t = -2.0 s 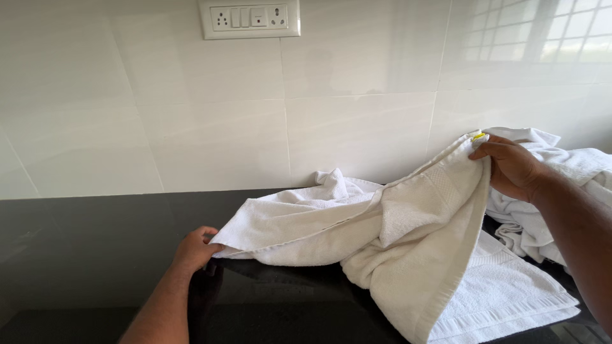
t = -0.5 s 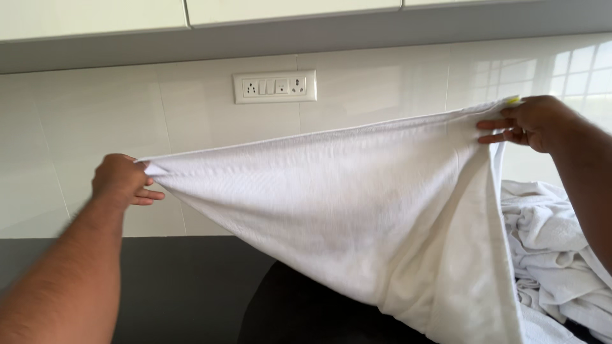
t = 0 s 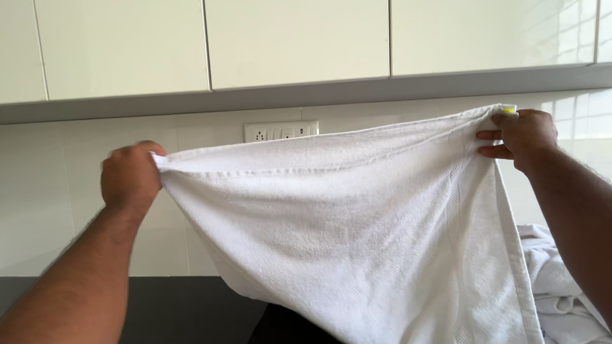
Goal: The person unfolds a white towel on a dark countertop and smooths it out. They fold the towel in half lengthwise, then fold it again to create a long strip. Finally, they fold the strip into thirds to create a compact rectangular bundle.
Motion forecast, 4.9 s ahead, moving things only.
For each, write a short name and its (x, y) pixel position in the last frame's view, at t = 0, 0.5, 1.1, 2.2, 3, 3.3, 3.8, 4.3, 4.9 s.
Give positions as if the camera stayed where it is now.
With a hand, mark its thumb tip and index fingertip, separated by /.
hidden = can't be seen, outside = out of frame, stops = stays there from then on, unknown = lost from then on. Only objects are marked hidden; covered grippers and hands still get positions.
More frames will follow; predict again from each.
white towel with yellow tag: (359, 234) (347, 204) (332, 180) (334, 147) (329, 225) (335, 270) (339, 309) (340, 306) (344, 320)
left hand: (149, 173)/(150, 157) (106, 111)/(99, 96) (171, 87)/(141, 56) (162, 34)/outside (203, 149)/(169, 125) (224, 193)/(201, 180) (252, 245)/(231, 235) (271, 250)/(250, 234) (290, 288)/(276, 280)
right hand: (500, 115)/(498, 120) (500, 71)/(502, 74) (500, 45)/(508, 30) (486, 26)/outside (429, 133)/(456, 90) (425, 187)/(443, 152) (411, 241)/(423, 213) (412, 258)/(424, 232) (404, 275)/(406, 260)

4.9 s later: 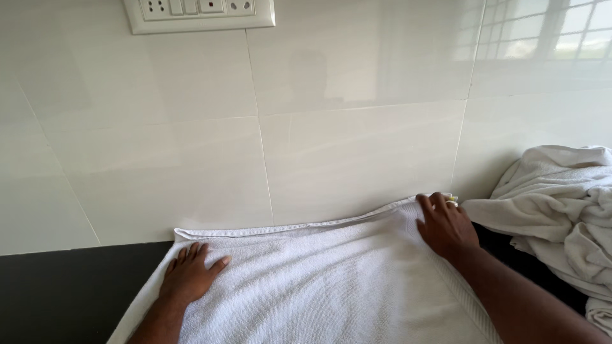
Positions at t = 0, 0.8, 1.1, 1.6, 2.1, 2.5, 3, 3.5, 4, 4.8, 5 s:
white towel with yellow tag: (320, 306) outside outside (332, 305) (329, 305) (322, 304) (315, 293) (318, 296) (325, 298) (330, 304) (330, 298)
left hand: (227, 259)/(204, 244) outside/(207, 321) outside/(205, 320) (246, 291)/(226, 255) (161, 332)/(144, 296) (158, 323)/(135, 290) (147, 305)/(138, 281) (192, 332)/(178, 294) (115, 343)/(88, 314) (98, 326)/(125, 301) outside/(116, 329)
right hand: (418, 224)/(421, 198) outside/(447, 301) (451, 343)/(436, 289) (420, 278)/(415, 245) (484, 313)/(473, 268) (463, 313)/(450, 267) (456, 277)/(446, 241) (473, 338)/(451, 281) (503, 299)/(514, 269) (539, 262)/(504, 249) (516, 309)/(492, 266)

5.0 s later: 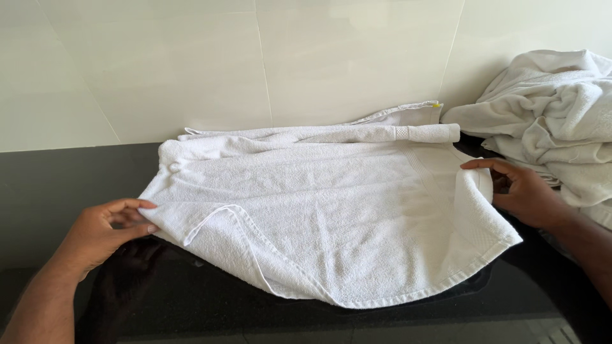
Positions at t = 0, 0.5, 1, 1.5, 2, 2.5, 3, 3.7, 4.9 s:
white towel with yellow tag: (320, 191) (319, 191) (312, 180) (310, 185) (324, 227) (335, 242) (339, 247) (335, 232) (325, 211)
left hand: (155, 231)/(151, 212) (167, 222)/(170, 205) (126, 195)/(129, 216) (107, 201)/(119, 201) (85, 295)/(73, 305) (116, 296)/(101, 300) (109, 282)/(101, 285) (121, 214)/(105, 205) (183, 165)/(167, 163)
right hand: (474, 200)/(461, 168) (465, 207)/(453, 177) (485, 161)/(486, 171) (493, 170)/(490, 170) (550, 249)/(555, 246) (535, 245)/(554, 229) (538, 238)/(540, 235) (533, 190)/(541, 161) (452, 143)/(471, 134)

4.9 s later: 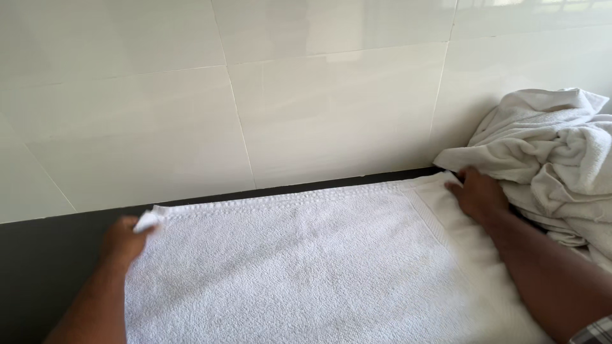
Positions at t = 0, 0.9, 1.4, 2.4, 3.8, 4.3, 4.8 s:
white towel with yellow tag: (316, 263) (322, 266) (322, 268) (323, 280) stops
left hand: (154, 220)/(136, 219) (115, 301)/(78, 327) (104, 296)/(80, 329) (255, 247)/(242, 220) (208, 279)/(168, 257) (297, 246)/(293, 223) (276, 234)/(254, 212)
right hand: (444, 183)/(462, 173) (494, 239)/(519, 206) (506, 236)/(530, 215) (386, 231)/(392, 198) (460, 259)/(469, 223) (315, 255)/(302, 235) (324, 233)/(330, 205)

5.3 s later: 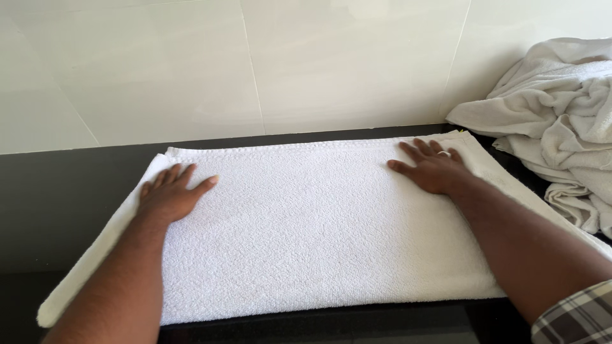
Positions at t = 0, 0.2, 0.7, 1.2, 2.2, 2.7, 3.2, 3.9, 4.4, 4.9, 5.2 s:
left hand: (215, 180)/(191, 164) (193, 178)/(167, 163) (231, 175)/(206, 153) (301, 246)/(282, 206) (246, 224)/(219, 179) (270, 232)/(252, 191) (194, 215)/(174, 191) (279, 249)/(278, 208) (210, 216)/(194, 191) (338, 338)/(347, 249) (297, 258)/(300, 214)
right hand: (392, 163)/(402, 144) (413, 160)/(424, 143) (399, 159)/(417, 133) (358, 239)/(363, 196) (403, 224)/(412, 178) (390, 243)/(379, 199) (444, 206)/(442, 177) (404, 245)/(382, 202) (439, 209)/(438, 178) (392, 305)/(358, 234) (412, 247)/(388, 201)

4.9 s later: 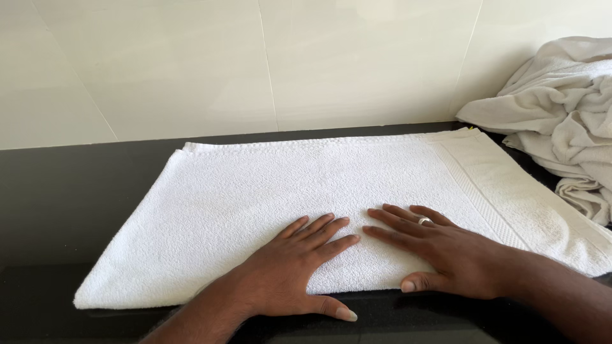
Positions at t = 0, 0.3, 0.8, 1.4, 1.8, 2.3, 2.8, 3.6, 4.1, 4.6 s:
left hand: (350, 322)/(357, 239) (309, 247)/(311, 206) (349, 268)/(340, 211) (248, 217)/(234, 185) (314, 251)/(302, 200) (242, 211)/(226, 182) (206, 206)/(186, 186) (292, 293)/(313, 256) (213, 254)/(223, 226) (131, 234)/(126, 227)
right hand: (402, 292)/(368, 225) (422, 237)/(397, 194) (381, 245)/(387, 195) (450, 199)/(465, 167) (394, 243)/(398, 188) (432, 216)/(422, 177) (458, 205)/(465, 169) (413, 279)/(376, 252) (485, 226)/(441, 194) (550, 209)/(549, 196)

